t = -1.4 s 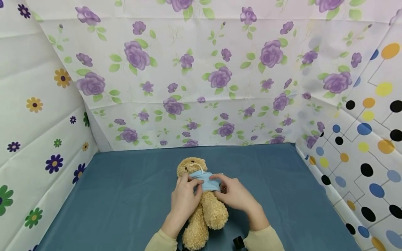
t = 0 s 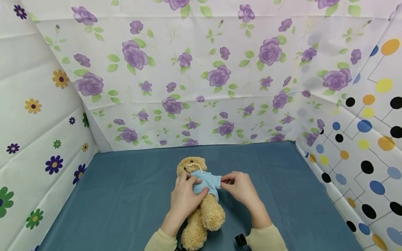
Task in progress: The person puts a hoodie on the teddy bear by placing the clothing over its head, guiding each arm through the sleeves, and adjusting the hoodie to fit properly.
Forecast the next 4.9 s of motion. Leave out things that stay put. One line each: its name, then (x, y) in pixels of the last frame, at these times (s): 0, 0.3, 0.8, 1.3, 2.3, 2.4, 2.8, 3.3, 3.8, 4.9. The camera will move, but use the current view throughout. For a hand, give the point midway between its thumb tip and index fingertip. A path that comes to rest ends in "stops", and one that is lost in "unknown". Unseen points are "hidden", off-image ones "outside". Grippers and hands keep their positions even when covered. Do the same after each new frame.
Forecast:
left hand: (202, 184) (204, 182) (204, 187) (199, 189) (197, 191) (197, 191) (197, 191) (197, 192) (197, 191) (184, 183)
right hand: (217, 181) (219, 179) (222, 177) (220, 179) (222, 175) (223, 173) (218, 181) (222, 177) (230, 168) (222, 182)

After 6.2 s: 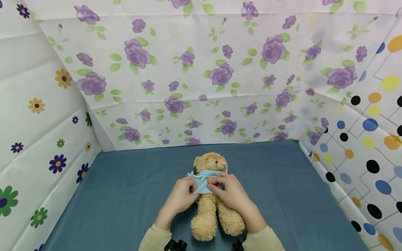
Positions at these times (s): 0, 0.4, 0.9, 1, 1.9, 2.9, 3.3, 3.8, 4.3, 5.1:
light blue hoodie: (205, 181) (204, 181) (202, 182) (201, 182) (203, 182) (200, 183) (200, 184) (199, 184) stops
left hand: (193, 191) (187, 189) (188, 190) (189, 190) (189, 190) (184, 176) (184, 184) (185, 181) (183, 189) (179, 188)

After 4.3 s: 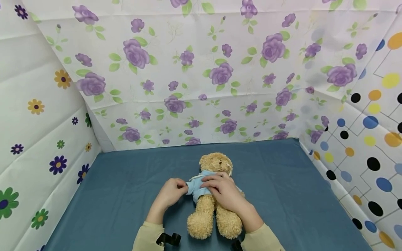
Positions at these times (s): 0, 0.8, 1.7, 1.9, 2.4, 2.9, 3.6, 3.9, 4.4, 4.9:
left hand: (184, 189) (180, 188) (187, 191) (187, 186) (184, 175) (187, 183) (183, 175) (184, 178) (190, 180) (193, 180)

